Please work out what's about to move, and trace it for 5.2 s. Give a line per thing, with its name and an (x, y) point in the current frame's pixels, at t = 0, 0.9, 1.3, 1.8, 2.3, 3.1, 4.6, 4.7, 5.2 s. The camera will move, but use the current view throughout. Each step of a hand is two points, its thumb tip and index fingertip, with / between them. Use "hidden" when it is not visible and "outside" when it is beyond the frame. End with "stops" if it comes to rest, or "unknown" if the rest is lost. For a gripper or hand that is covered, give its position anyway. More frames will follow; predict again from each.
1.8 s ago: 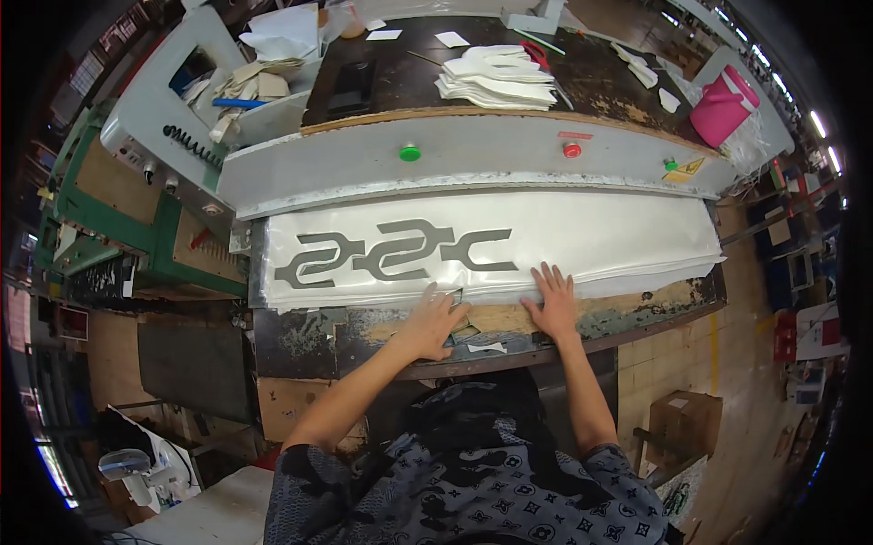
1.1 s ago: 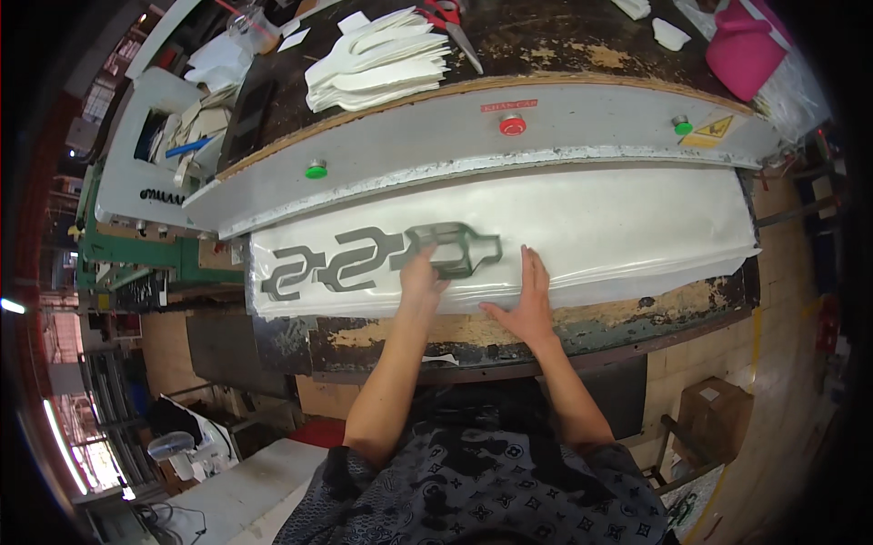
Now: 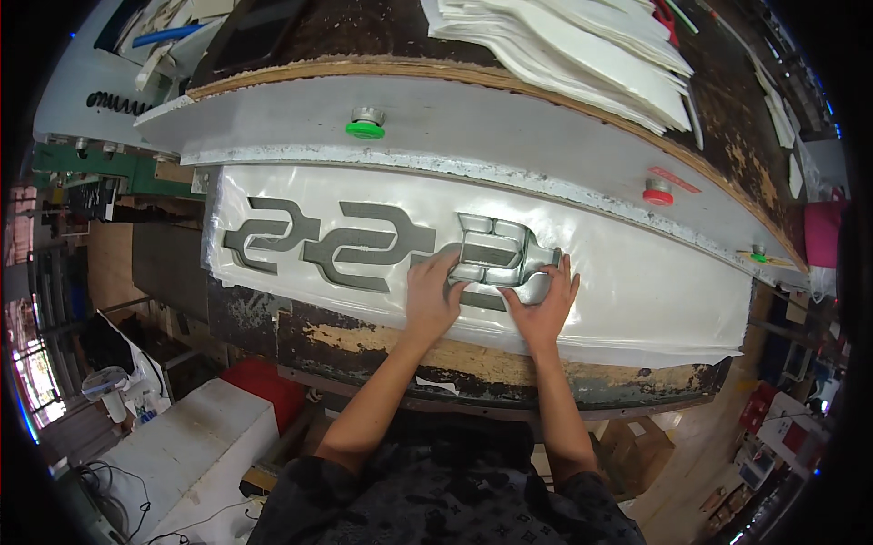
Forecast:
green metal cutting die: (502, 252) (502, 255) (501, 256) (506, 216) hidden hidden (391, 373) (373, 368) (354, 353)
worn sliding press tray: (467, 365) (467, 365) (467, 365) (475, 332) (496, 276) (498, 268) (475, 352) stops
long stack of white sheets: (477, 262) (477, 262) (477, 262) (486, 250) (513, 224) (515, 213) (494, 247) stops
white fork-shaped cut pieces: hidden hidden hidden hidden hidden hidden (407, 351) (398, 347) (375, 348)
left hand: (461, 283)/(454, 251) (460, 289)/(450, 250) (460, 289)/(452, 252) (360, 202)/(345, 182) (382, 190)/(367, 205) (432, 337)/(425, 315) (362, 381)/(357, 323) (369, 376)/(364, 326) (363, 359)/(359, 329)
right hand: (503, 288)/(540, 270) (506, 294)/(541, 273) (504, 295)/(541, 274) (494, 361)/(510, 342) (485, 358)/(503, 333) (509, 348)/(526, 332) (432, 376)/(450, 344) (451, 319)/(479, 286) (513, 313)/(515, 314)

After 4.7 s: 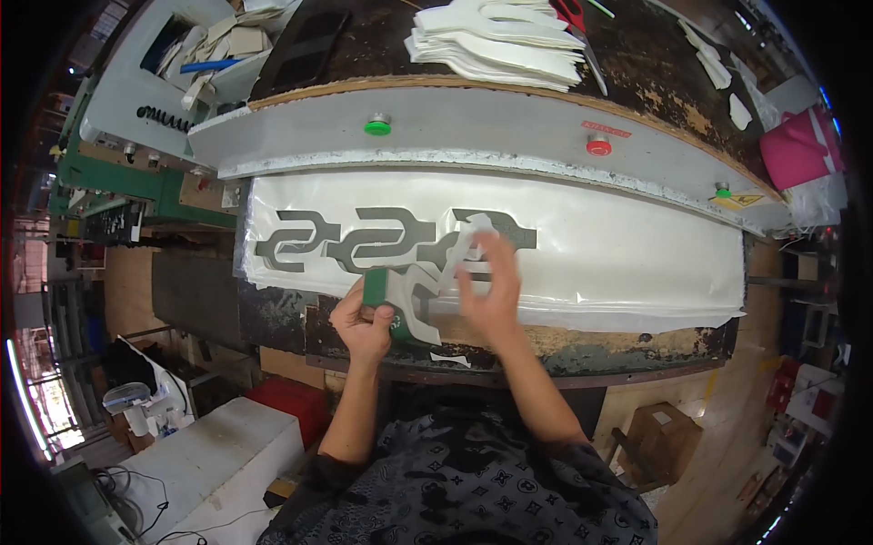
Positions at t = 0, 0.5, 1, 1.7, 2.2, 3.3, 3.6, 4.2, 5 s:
green metal cutting die: (393, 307) (377, 301) (403, 306) (384, 332) (372, 333) (321, 311) (515, 294) (563, 261) (563, 272)
white fork-shaped cut pieces: (413, 297) (403, 293) (431, 294) (401, 339) (394, 342) (418, 226) (358, 216) stops
left hand: (390, 308)/(385, 276) (385, 303)/(381, 281) (402, 335)/(400, 310) (385, 364)/(386, 342) (374, 364)/(384, 347) (309, 300)/(307, 306) (464, 275)/(452, 277) (536, 278)/(530, 245) (525, 283)/(510, 251)
right hand: (455, 268)/(474, 237) (505, 259)/(507, 260) (450, 307)/(458, 298) (407, 329)/(408, 315) (397, 335)/(404, 319) (455, 209)/(464, 202) (525, 352)/(548, 300) (563, 291)/(576, 269) (580, 306)/(584, 288)

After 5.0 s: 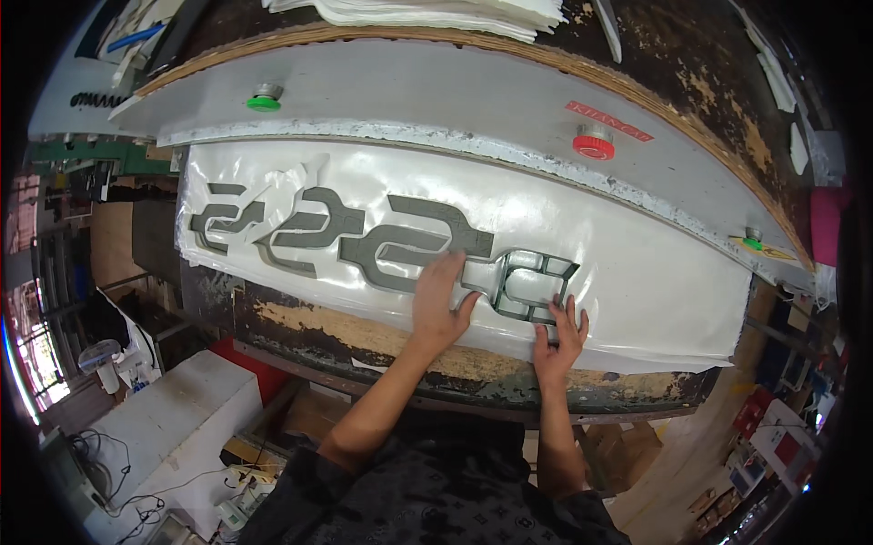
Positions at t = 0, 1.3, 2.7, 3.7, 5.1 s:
green metal cutting die: (525, 285) (544, 221) (524, 280) hidden (534, 246)
worn sliding press tray: (457, 362) (486, 310) (452, 359) (493, 274) (480, 362)
long stack of white sheets: (461, 251) (501, 219) (459, 248) (506, 205) (503, 258)
white fork-shaped cut pieces: (277, 196) (245, 179) (279, 183) stops
left hand: (474, 292)/(457, 252) (465, 368)/(461, 342) (471, 287)/(466, 251) (473, 332)/(470, 305) (545, 293)/(555, 274)
right hand: (540, 325)/(549, 306) (624, 299)/(640, 285) (542, 319)/(548, 301) (670, 271)/(668, 274) (583, 303)/(573, 303)

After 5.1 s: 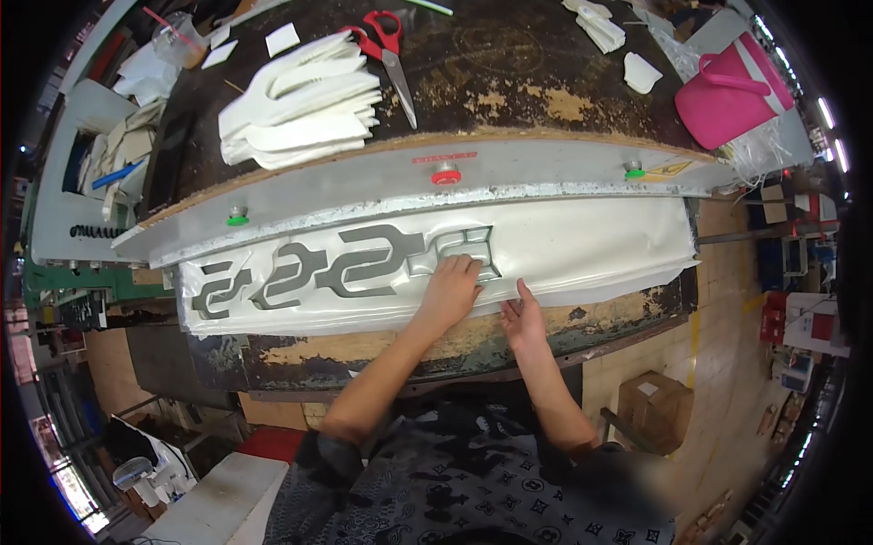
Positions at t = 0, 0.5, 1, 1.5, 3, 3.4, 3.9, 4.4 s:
green metal cutting die: (457, 253) (414, 252) (454, 287) (479, 258) (476, 251) (476, 249) (478, 251) (471, 222)
worn sliding press tray: (450, 343) (450, 343) (450, 343) (450, 343) (450, 343) (450, 343) (450, 343) (443, 327)
left hand: (480, 285)/(481, 267) (428, 286)/(421, 263) (418, 261)/(429, 264) (458, 289)/(444, 267) (451, 292)/(433, 260) (453, 292)/(433, 259) (451, 291)/(435, 260) (463, 339)/(453, 323)
right hand: (519, 282)/(517, 288) (492, 311)/(503, 292) (487, 305)/(481, 289) (497, 281)/(510, 249) (493, 283)/(516, 252) unknown

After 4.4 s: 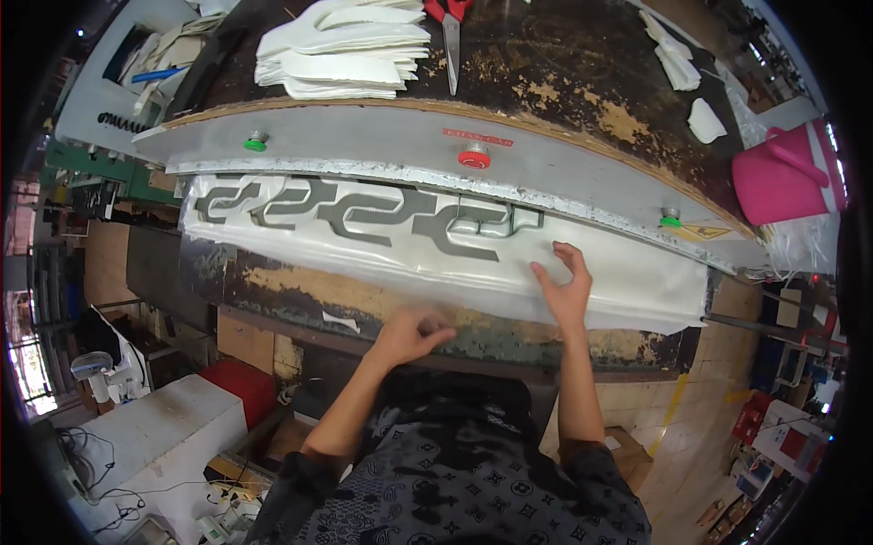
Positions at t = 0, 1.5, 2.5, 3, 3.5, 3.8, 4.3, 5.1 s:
green metal cutting die: (491, 219) hidden (385, 278) (379, 330) (345, 363) (362, 381) (333, 371) (329, 365)
worn sliding press tray: (431, 316) (455, 265) (428, 303) stops
long stack of white sheets: (439, 243) (460, 208) (447, 234) stops
white fork-shaped cut pieces: (262, 195) hidden (268, 221) stops
white fork-shaped cut pieces: hidden hidden (411, 276) (395, 314) (390, 393) (386, 388) (356, 371) (349, 367)
left hand: (446, 334)/(441, 315) (449, 333)/(443, 312) (385, 299)/(360, 250) (356, 328)/(332, 289) (350, 384)/(341, 367) (363, 403)/(358, 383) (335, 386)/(329, 372) (328, 377)/(330, 362)
right hand: (534, 265)/(557, 247) (503, 341)/(515, 323) (532, 281)/(538, 278) (446, 286)/(464, 270) (423, 395)/(435, 391) (381, 387)/(391, 377) (358, 365)/(357, 366) (339, 378)/(347, 367)

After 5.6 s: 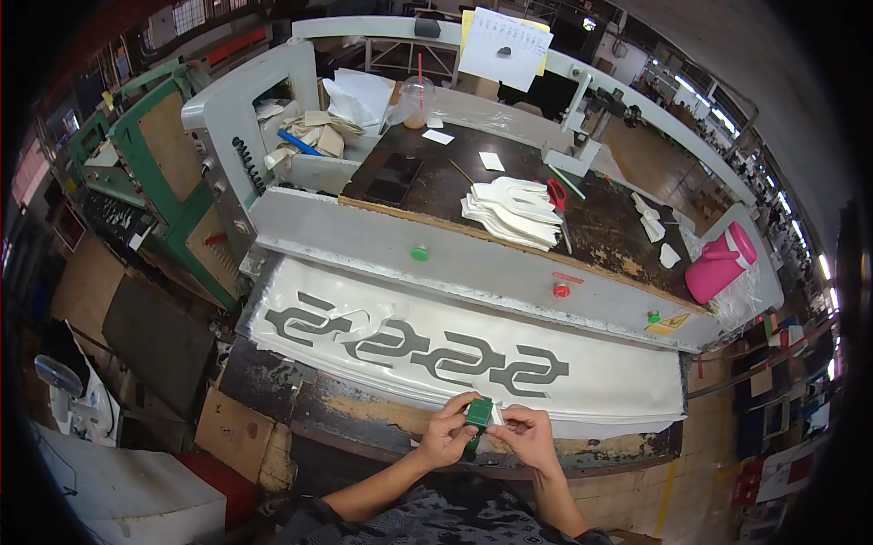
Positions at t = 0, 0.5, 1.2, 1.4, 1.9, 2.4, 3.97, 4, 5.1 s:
green metal cutting die: (477, 417) (434, 412) (447, 423) (454, 425) (440, 411) (463, 414) (496, 445) (489, 443) (489, 443)
white fork-shaped cut pieces: (360, 322) (360, 322) (360, 322) (360, 322) (360, 322) (360, 322) (360, 322) (360, 322) (336, 330)
white fork-shaped cut pieces: (498, 414) (463, 415) (473, 428) (480, 434) (480, 427) (523, 429) (584, 410) (583, 412) (453, 358)
left hand: (479, 427)/(478, 423) (440, 421)/(438, 404) (454, 438)/(447, 425) (458, 436)/(458, 417) (435, 414)/(438, 396) (450, 414)/(458, 402) (508, 436)/(503, 430) (495, 417)/(490, 413) (319, 313)/(323, 312)
right hand: (487, 428)/(487, 415) (480, 410)/(476, 408) (470, 422)/(468, 431) (477, 423)/(477, 435) (485, 414)/(482, 420) (539, 419)/(532, 429) (599, 424)/(604, 422) (600, 424)/(606, 422) (463, 358)/(460, 347)

